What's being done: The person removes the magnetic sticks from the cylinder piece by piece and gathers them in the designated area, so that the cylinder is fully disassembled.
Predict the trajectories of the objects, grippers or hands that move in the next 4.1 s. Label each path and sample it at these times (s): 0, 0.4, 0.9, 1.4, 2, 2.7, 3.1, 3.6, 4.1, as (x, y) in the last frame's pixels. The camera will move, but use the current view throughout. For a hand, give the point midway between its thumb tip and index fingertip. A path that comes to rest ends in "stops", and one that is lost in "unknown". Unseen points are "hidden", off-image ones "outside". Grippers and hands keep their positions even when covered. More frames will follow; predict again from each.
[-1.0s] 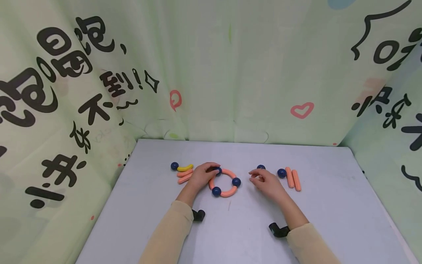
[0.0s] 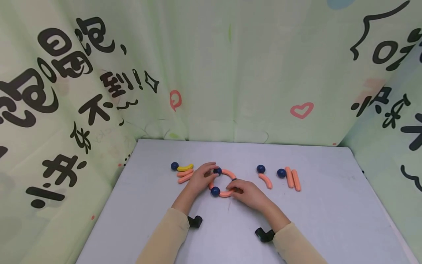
curved pink magnetic stick: (211, 183) (211, 183) (211, 183) (211, 183) (211, 183) (211, 183) (212, 177) (213, 176) (216, 174)
left hand: (224, 170) (223, 185) (223, 189) (223, 189) (223, 189) (224, 189) (224, 189) (223, 188) (223, 185)
right hand: (233, 190) (233, 190) (231, 191) (227, 192) (228, 193) (236, 182) (241, 179) stops

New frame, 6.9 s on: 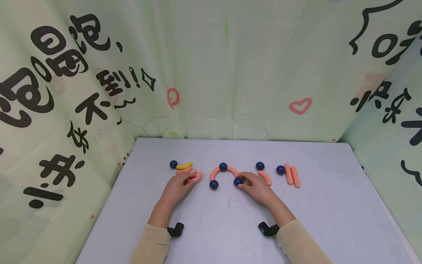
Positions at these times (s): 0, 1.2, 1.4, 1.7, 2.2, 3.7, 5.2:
dark blue magnetic ball: (238, 182) (238, 182) (238, 182) (238, 182) (238, 183) (274, 177) (275, 179)
left hand: (203, 176) (214, 180) (221, 181) stops
right hand: (242, 179) (241, 179) (241, 180) (240, 180) (240, 182) (276, 175) (277, 173)

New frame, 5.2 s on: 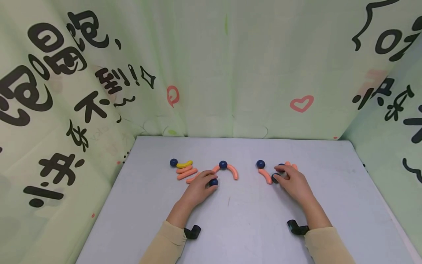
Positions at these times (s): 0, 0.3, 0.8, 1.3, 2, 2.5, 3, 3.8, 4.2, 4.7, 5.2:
curved pink magnetic stick: (234, 170) (234, 170) (234, 170) (234, 170) (232, 170) (233, 170) (236, 168) (250, 170) (252, 169) hidden hidden
right hand: (278, 171) (271, 166) (250, 165) (238, 164) (232, 166) (233, 166) (236, 165) (251, 167) (253, 167) (244, 162) (233, 161)

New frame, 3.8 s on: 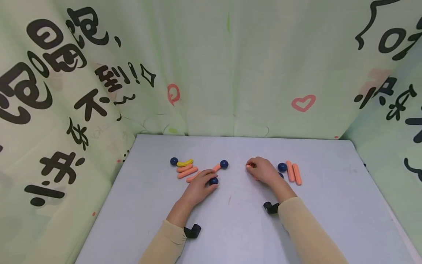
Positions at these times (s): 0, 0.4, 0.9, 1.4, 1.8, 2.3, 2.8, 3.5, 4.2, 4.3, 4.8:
dark blue magnetic ball: (224, 164) (224, 164) (224, 164) (224, 164) (224, 164) (224, 164) (224, 162) (240, 161) (255, 162) stops
right hand: (251, 166) (253, 166) (245, 161) (234, 160) (229, 161) (226, 161) (227, 161) (242, 159) (258, 160) stops

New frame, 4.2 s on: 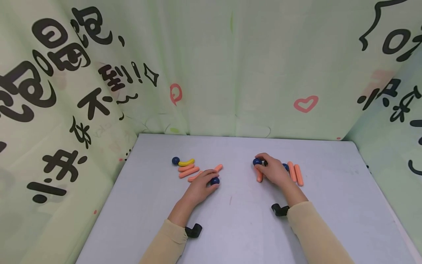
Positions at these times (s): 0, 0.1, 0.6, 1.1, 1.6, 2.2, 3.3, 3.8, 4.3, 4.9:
curved pink magnetic stick: (218, 169) (218, 169) (218, 169) (218, 169) (220, 170) (220, 170) (220, 171) (220, 170) (224, 168) (252, 164)
right hand: (260, 160) (261, 160) (261, 161) (261, 161) (249, 156) (229, 164) (225, 168) (225, 167) (229, 166) (257, 163)

